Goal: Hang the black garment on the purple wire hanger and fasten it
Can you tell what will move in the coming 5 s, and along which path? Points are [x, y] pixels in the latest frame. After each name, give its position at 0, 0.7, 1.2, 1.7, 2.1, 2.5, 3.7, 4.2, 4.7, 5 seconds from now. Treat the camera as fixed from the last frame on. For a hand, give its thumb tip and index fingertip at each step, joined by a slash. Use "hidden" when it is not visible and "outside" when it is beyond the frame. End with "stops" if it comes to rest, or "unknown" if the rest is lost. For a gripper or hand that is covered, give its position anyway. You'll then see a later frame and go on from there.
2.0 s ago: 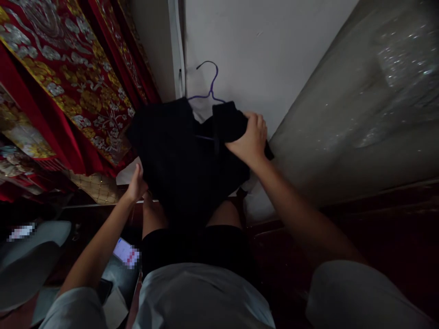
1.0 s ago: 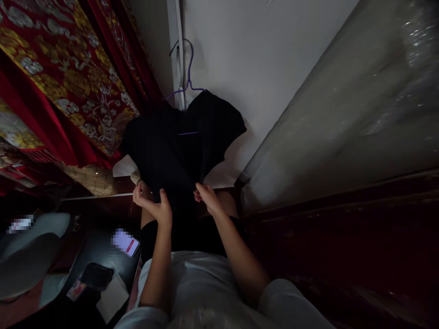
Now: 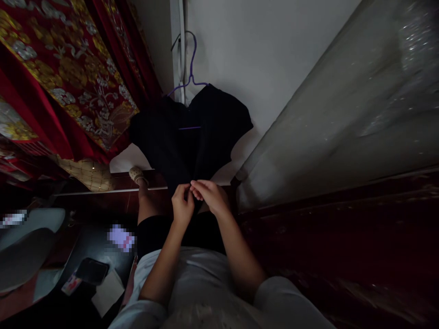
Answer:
black garment: [189, 144] [186, 145] [189, 155] [184, 143] [190, 171] [187, 188] [184, 163] [203, 147] [203, 148] [201, 142]
purple wire hanger: [191, 80] [191, 80] [191, 80] [191, 80] [191, 80] [191, 80] [193, 75] [185, 75] [190, 79] [188, 67]
left hand: [190, 190]/[193, 188] [192, 168]/[195, 162] [185, 110]/[184, 110] [146, 146]/[147, 154] [168, 146]/[170, 148] [185, 168]/[189, 168] [152, 117]/[165, 106] [167, 102]/[168, 97] [149, 113]/[151, 113] [148, 104]/[149, 96]
right hand: [191, 182]/[191, 191] [191, 108]/[194, 123] [185, 120]/[190, 133] [190, 146]/[194, 156] [184, 173]/[183, 165] [189, 158]/[179, 156] [225, 115]/[228, 100] [227, 73]/[218, 88] [265, 83]/[235, 107] [266, 79]/[260, 96]

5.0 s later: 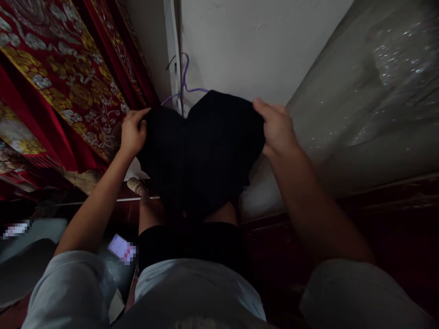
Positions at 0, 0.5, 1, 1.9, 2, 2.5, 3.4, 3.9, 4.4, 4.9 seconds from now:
black garment: [199, 154] [169, 177] [171, 184] [193, 160] [192, 159] [189, 151] [184, 154] [183, 166] [183, 166] [187, 208]
purple wire hanger: [184, 88] [150, 128] [142, 144] [170, 102] stops
left hand: [149, 119]/[150, 113] [160, 135]/[168, 137] [146, 144]/[145, 143] [181, 182]/[176, 189] [184, 187]/[180, 190] [193, 194]/[186, 184] [205, 188]/[204, 183] [179, 113]/[174, 115] unknown
right hand: [255, 98]/[251, 112] [175, 198]/[165, 194] [203, 150]/[202, 159] unknown

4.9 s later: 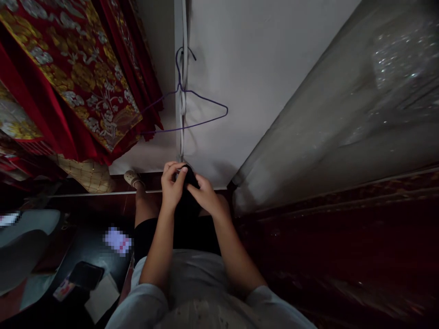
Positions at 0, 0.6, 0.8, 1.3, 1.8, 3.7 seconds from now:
black garment: [187, 199] [196, 177] [187, 185] [187, 174] [185, 161] [189, 148]
left hand: [186, 169]/[188, 168] [170, 179]/[173, 179] [176, 198]/[178, 195] [158, 180]/[154, 186] [144, 148]/[145, 153] [149, 102]/[145, 105]
right hand: [185, 185]/[181, 177] [200, 130]/[196, 119] [193, 141]/[189, 126] [208, 130]/[205, 131] [214, 117]/[226, 125] unknown

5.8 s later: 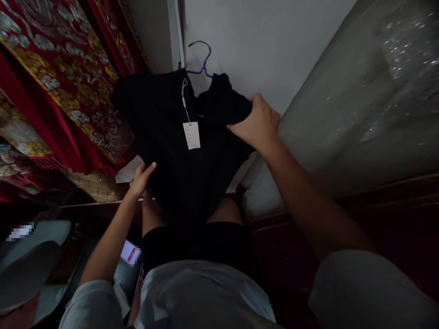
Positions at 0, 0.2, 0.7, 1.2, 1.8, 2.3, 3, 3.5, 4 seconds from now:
black garment: [185, 151] [186, 156] [178, 162] [184, 160] [206, 150] [196, 152] [196, 155] [201, 161] [188, 154]
purple wire hanger: [204, 70] [184, 84] [196, 98] stops
left hand: [155, 162]/[156, 161] [156, 164]/[156, 161] [163, 185]/[159, 183] [154, 190]/[144, 185] [203, 203]/[205, 202] [200, 200]/[200, 195] [216, 203]/[220, 197] [205, 121]/[204, 124] [149, 168]/[150, 172]
right hand: [225, 122]/[242, 105] [217, 125]/[233, 102] [208, 156]/[221, 144] [202, 198]/[207, 205] [201, 194]/[205, 205] [200, 197]/[205, 201] [207, 112]/[210, 119] [203, 123]/[207, 134] [194, 163]/[197, 171]

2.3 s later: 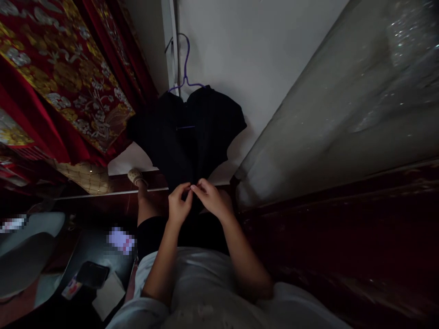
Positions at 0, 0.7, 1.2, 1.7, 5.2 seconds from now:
black garment: [189, 142] [188, 144] [192, 150] [180, 143] [188, 148]
left hand: [191, 190]/[192, 185] [207, 193]/[211, 187] [197, 106]/[195, 109] [140, 158]/[141, 162] unknown
right hand: [191, 186]/[196, 191] [200, 97]/[203, 105] [195, 109]/[199, 121] [186, 152]/[188, 161] [205, 149]/[202, 151]

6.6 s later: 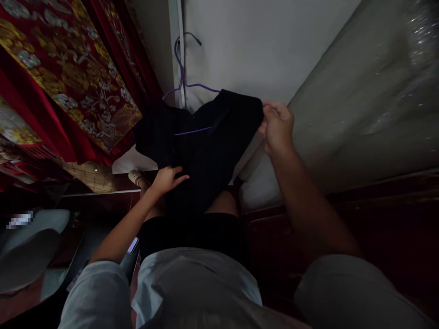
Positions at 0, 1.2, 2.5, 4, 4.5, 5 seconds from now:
black garment: [198, 151] [191, 146] [186, 151] [186, 159] [196, 153] [209, 137]
purple wire hanger: [183, 83] [183, 83] [183, 83] [189, 81] [180, 84] [174, 74]
left hand: [187, 176]/[180, 177] [192, 178]/[192, 171] [148, 171]/[154, 180] [143, 152]/[140, 155] [149, 116]/[151, 112] [146, 98]/[143, 102]

